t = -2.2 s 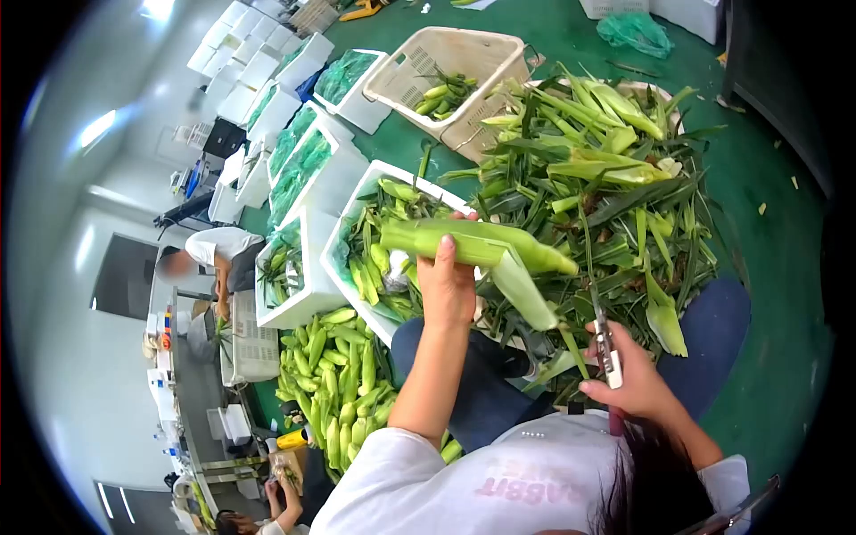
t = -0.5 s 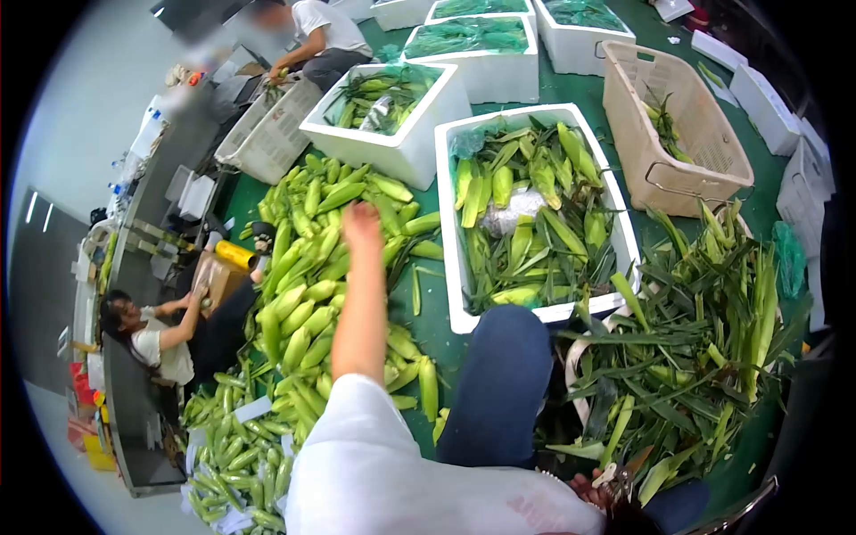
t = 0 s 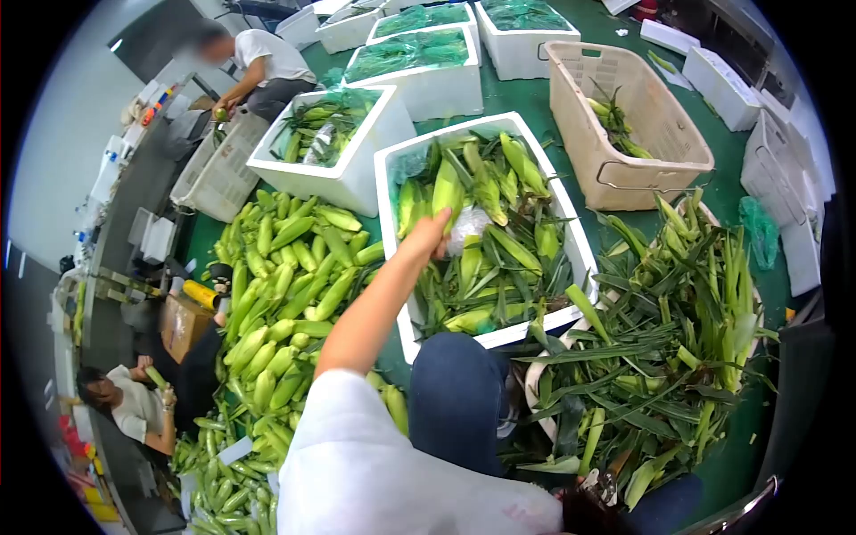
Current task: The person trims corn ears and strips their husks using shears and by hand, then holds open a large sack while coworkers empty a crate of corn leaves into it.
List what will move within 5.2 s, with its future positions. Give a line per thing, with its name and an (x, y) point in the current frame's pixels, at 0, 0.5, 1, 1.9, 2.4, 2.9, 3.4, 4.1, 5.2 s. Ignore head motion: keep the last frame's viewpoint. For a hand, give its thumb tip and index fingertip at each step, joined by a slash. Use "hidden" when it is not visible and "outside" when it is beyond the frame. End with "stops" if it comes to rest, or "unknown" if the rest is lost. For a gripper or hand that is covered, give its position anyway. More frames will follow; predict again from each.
pink-handled pruning shears: (601, 487) (643, 523) (665, 484) (651, 527) (636, 491) outside (710, 425) (606, 486) (671, 494)
green ear of corn: (447, 194) (650, 416) (675, 464) (678, 484) (665, 444) (610, 491) (373, 448) hidden hidden
green ear of corn: hidden hidden hidden hidden hidden hidden hidden (411, 204) (665, 448)
left hand: (446, 209)/(447, 233) (648, 428)/(643, 376) (650, 473)/(675, 432) (660, 499)/(677, 447) (651, 412)/(657, 400) (647, 441)/(655, 469) (353, 405)/(385, 397) (426, 218)/(421, 217) (658, 470)/(661, 426)
right hand: (581, 492)/(574, 473) outside/(653, 493) (648, 501)/(675, 464) outside/(631, 531) (619, 487)/(671, 469) outside (727, 423)/(698, 406) (603, 483)/(585, 461) (651, 516)/(677, 468)

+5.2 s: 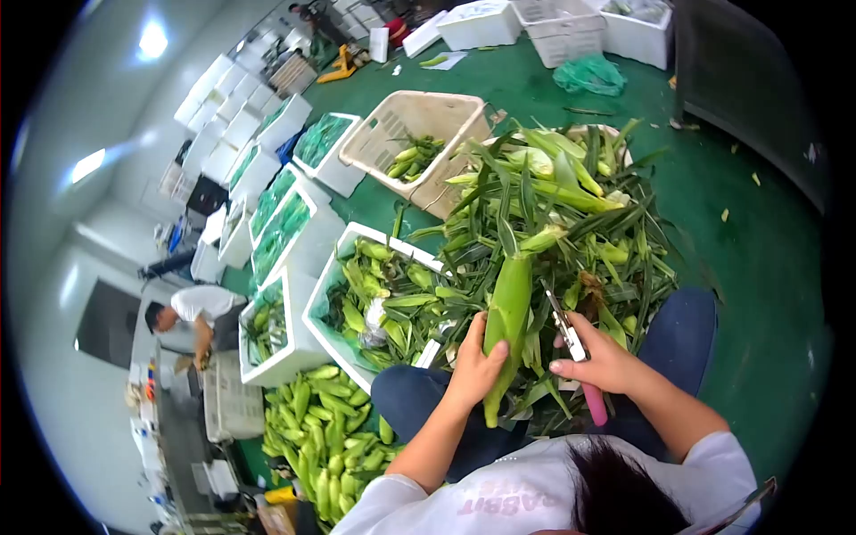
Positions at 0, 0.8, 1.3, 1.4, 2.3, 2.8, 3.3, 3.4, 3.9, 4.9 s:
pink-handled pruning shears: (571, 340) (581, 355) (550, 332) (569, 321) (547, 356) (552, 373) (502, 283) (510, 277) (537, 152) (577, 156)
green ear of corn: (508, 321) (492, 376) (501, 333) (474, 317) (468, 328) (462, 328) (480, 357) (442, 362) (341, 439) hidden
left hand: (508, 339)/(496, 312) (481, 358)/(506, 374) (511, 352)/(506, 318) (479, 321)/(482, 307) (426, 342)/(447, 316) (418, 321)/(454, 305) (465, 339)/(490, 328) (422, 358)/(442, 341) (310, 439)/(322, 421) (328, 311)/(329, 308)
right hand: (552, 372)/(560, 318) (576, 385)/(562, 361) (533, 359)/(531, 342) (549, 351)/(547, 343) (532, 374)/(548, 322) (540, 403)/(534, 386) (482, 303)/(487, 299) (481, 291)/(487, 281) (523, 159)/(534, 136) (567, 172)/(570, 170)

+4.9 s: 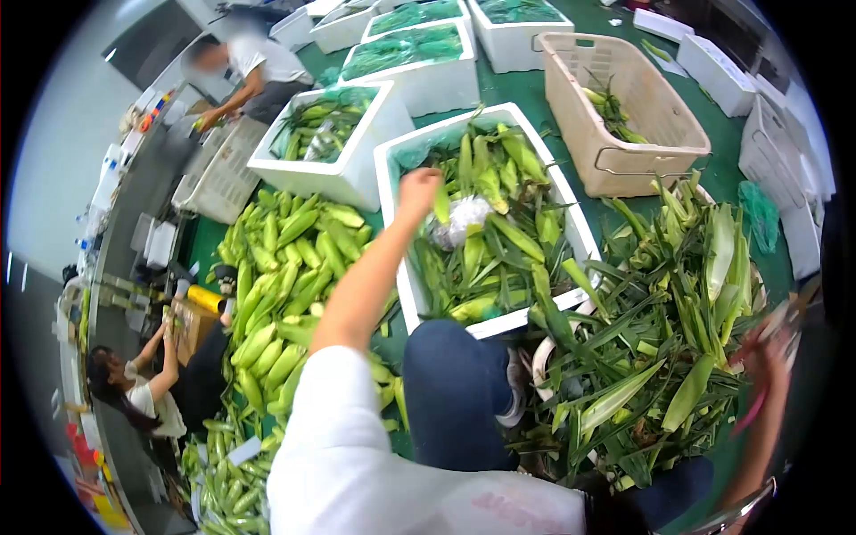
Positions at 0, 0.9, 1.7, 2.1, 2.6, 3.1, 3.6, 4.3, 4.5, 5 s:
pink-handled pruning shears: (776, 334) (663, 464) (691, 482) (688, 477) (692, 485) (682, 481) (660, 472) (702, 485) (751, 398) (689, 441)
green ear of corn: (439, 198) (618, 363) (677, 452) (670, 446) (642, 436) (634, 437) (701, 414) (599, 405) (605, 417) (413, 377)
bunch of stripped corn husk: hidden hidden hidden hidden hidden hidden hidden (668, 383) (723, 331) (733, 383)
left hand: (435, 178)/(438, 174) (612, 339)/(634, 355) (645, 480)/(687, 438) (637, 469)/(683, 426) (616, 465)/(653, 410) (629, 464)/(641, 413) (704, 412)/(711, 378) (621, 352)/(658, 351) (607, 374)/(645, 383) (366, 336)/(415, 319)
right hand: (766, 338)/(759, 327) (639, 493)/(647, 449) (675, 499)/(698, 459) (669, 495)/(673, 485) (674, 507)/(673, 493) (663, 504)/(665, 485) (647, 487)/(660, 447) (694, 511)/(683, 477) (762, 403)/(748, 386) (701, 453)/(693, 427)

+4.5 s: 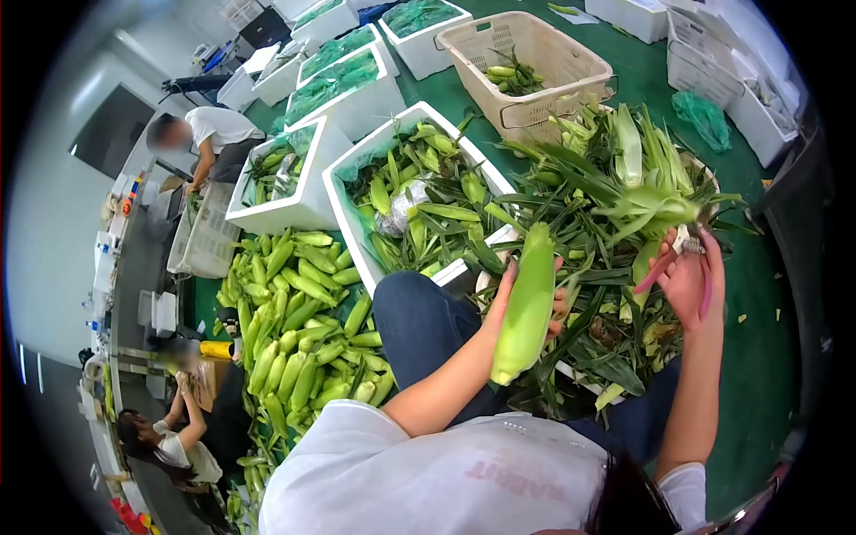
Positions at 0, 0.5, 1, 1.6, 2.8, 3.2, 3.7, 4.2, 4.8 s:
pink-handled pruning shears: (686, 242) (644, 315) (580, 394) (582, 350) (630, 365) (622, 370) (660, 283) (582, 343) (613, 338)
green ear of corn: (526, 305) (350, 305) hidden hidden hidden hidden hidden hidden hidden
green ear of corn: (380, 194) (380, 194) (380, 194) (418, 200) (622, 254) (579, 282) (425, 301) hidden hidden
bunch of stripped corn husk: (651, 210) (694, 255) hidden hidden (697, 296) stops
left hand: (506, 263)/(556, 265) (310, 281)/(342, 261) (288, 229)/(290, 222) (402, 194)/(441, 198) (600, 239)/(595, 224) (550, 241)/(582, 253) (409, 279)/(447, 258) (329, 214)/(343, 215) (438, 127)/(445, 133)
right hand: (703, 240)/(677, 232) (663, 322)/(643, 300) (565, 361)/(555, 356) (573, 376)/(559, 349) (607, 380)/(632, 343) (603, 388)/(604, 362) (683, 272)/(648, 274) (589, 351)/(568, 338) (614, 348)/(586, 350)

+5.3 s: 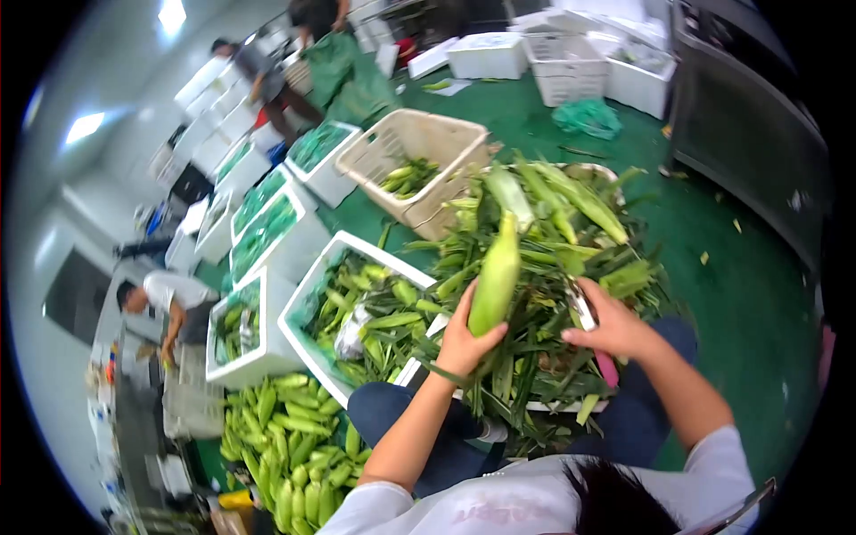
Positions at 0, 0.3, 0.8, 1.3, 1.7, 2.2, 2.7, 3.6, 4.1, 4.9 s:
pink-handled pruning shears: (583, 312) (605, 333) (619, 368) (617, 308) (596, 364) (590, 378) (600, 387) (556, 390) (572, 425) (579, 364)
green ear of corn: (495, 278) (534, 333) (549, 363) (466, 308) (541, 346) (534, 371) (508, 383) (512, 365) (272, 483) hidden
green ear of corn: (401, 293) (401, 293) (401, 293) (401, 293) (401, 293) (401, 293) (401, 293) (401, 293) (401, 293) (385, 280)
left hand: (506, 326)/(479, 280) (516, 381)/(516, 326) (520, 397)/(552, 375) (483, 322)/(453, 293) (527, 339)/(549, 334) (543, 372)/(529, 340) (491, 371)/(524, 360) (512, 367)/(508, 338) (261, 487)/(261, 470) (403, 285)/(389, 291)
right hand: (566, 339)/(578, 279) (603, 356)/(596, 316) (626, 393)/(592, 388) (619, 309)/(598, 312) (579, 389)/(568, 367) (571, 405)/(584, 355) (603, 404)/(578, 402) (541, 416)/(533, 398) (577, 441)/(554, 432) (557, 386)/(545, 373)

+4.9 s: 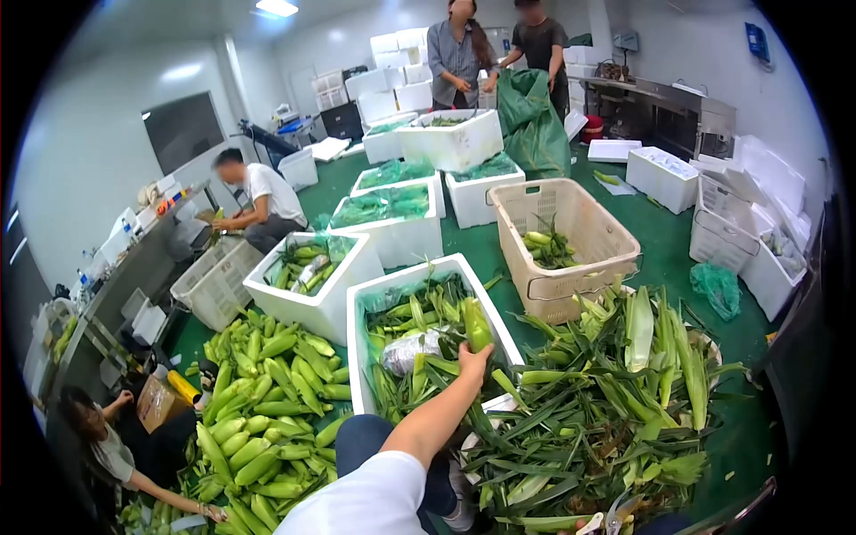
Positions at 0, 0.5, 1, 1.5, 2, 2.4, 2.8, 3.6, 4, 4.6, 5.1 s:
pink-handled pruning shears: (605, 522) (660, 514) (677, 470) (671, 437) (727, 354) (663, 462) outside (631, 524) (638, 508) (609, 527) outside
green ear of corn: (477, 328) (690, 381) (681, 488) (633, 476) (621, 459) (644, 486) (617, 534) outside (644, 519) outside (202, 441)
left hand: (491, 345)/(473, 340) (612, 323)/(620, 336) (616, 475)/(625, 440) (597, 467)/(604, 406) (603, 449)/(606, 387) (601, 437)/(605, 393) (605, 453)/(614, 483) (581, 519)/(595, 473) (581, 511)/(588, 472) (513, 488)/(540, 516) (196, 448)/(205, 440)
right hand: (577, 531)/(569, 511) (632, 530)/(662, 486) (664, 486)/(684, 449) (649, 446)/(653, 430) (710, 377)/(737, 368) (630, 466)/(649, 441) outside/(597, 530) outside/(625, 504) (622, 520)/(614, 515) outside/(586, 532) outside

